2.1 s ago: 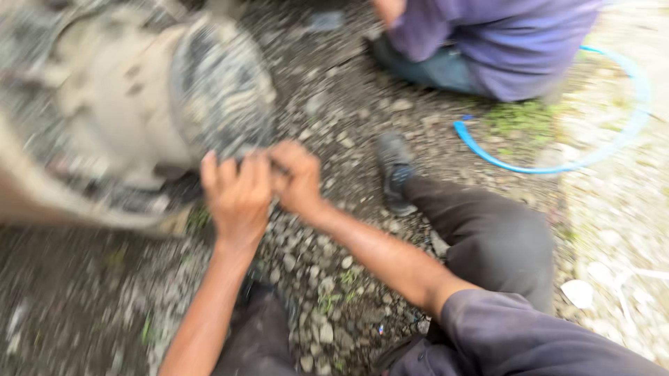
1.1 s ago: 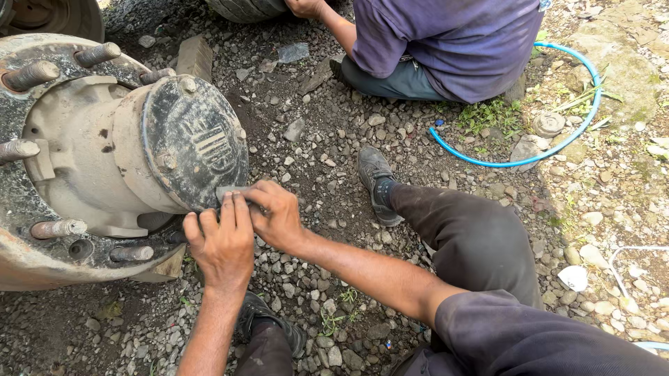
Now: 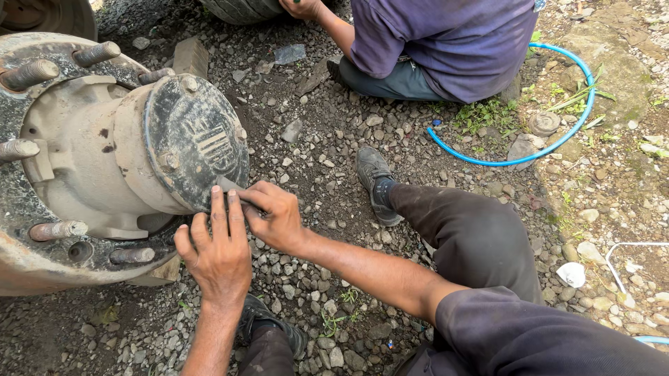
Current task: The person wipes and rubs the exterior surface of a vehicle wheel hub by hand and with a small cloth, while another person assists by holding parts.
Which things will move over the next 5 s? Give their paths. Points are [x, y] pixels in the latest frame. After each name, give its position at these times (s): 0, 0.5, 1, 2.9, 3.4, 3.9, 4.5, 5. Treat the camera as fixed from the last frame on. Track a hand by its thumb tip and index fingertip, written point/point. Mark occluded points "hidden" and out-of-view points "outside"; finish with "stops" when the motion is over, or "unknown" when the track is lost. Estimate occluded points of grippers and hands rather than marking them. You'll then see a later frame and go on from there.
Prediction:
small grey cloth: [231, 187] [230, 190] [235, 178] [217, 122] [192, 143] [188, 151] [209, 156] [234, 152]
left hand: [232, 211]/[228, 195] [232, 215]/[226, 192] [232, 213]/[229, 192] [231, 229]/[224, 214] [235, 229]/[227, 223] [235, 226]/[228, 213] [239, 226]/[228, 210] [233, 216]/[223, 192]
right hand: [246, 201]/[239, 190] [246, 198]/[239, 190] [249, 195]/[240, 185] [199, 122]/[214, 126] [196, 146]/[183, 143] [202, 154]/[184, 144] [226, 159]/[213, 146] [234, 158]/[222, 142]

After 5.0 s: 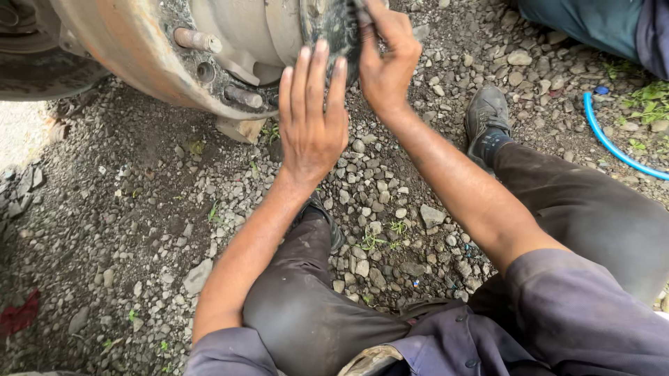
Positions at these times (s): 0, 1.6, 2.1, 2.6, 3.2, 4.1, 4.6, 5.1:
small grey cloth: [363, 14] [351, 28] outside hidden hidden [346, 26] [357, 8] outside
left hand: [333, 90]/[336, 58] [364, 51]/[371, 24] [370, 33]/[372, 2] outside [378, 14]/outside [365, 54]/[368, 31] [369, 44]/[377, 15] [364, 37]/[371, 8]
right hand: [359, 21]/outside [366, 55]/[368, 31] [373, 33]/[379, 8] outside [370, 21]/outside [363, 51]/[367, 26] [365, 39]/[372, 9] [370, 31]/outside

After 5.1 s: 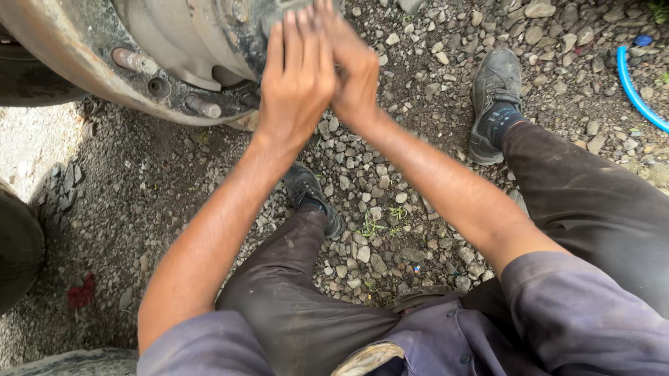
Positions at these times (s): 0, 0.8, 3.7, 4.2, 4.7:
small grey cloth: [284, 13] outside [261, 55] [234, 63] hidden
left hand: [312, 52]/[309, 23] [296, 25]/outside [314, 85]/[295, 53] [263, 88]/[242, 57] [249, 71]/[224, 53]
right hand: [320, 43]/[318, 10] [297, 11]/outside [290, 50]/[262, 35] [283, 41]/[248, 52] [281, 21]/[267, 18]

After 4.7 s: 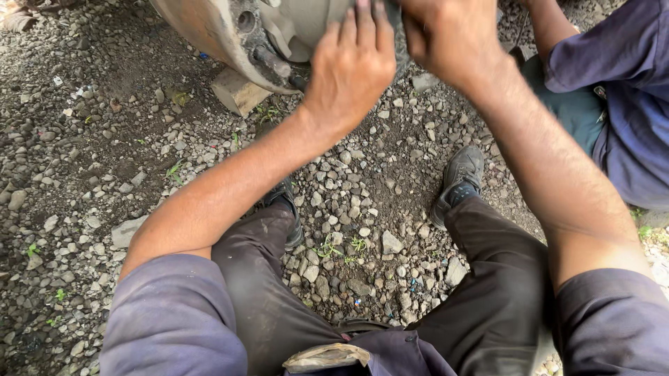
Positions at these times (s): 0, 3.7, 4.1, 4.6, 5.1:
small grey cloth: hidden hidden [421, 81] [414, 87] [444, 61]
left hand: [376, 35]/[374, 7] [379, 47]/[398, 1] [381, 51]/[406, 5] [378, 53]/[405, 9] [376, 55]/[399, 11]
right hand: [418, 20]/[409, 9] [461, 37]/[447, 43] [433, 80]/[410, 81] [435, 84]/[416, 86] [469, 39]/[463, 46]

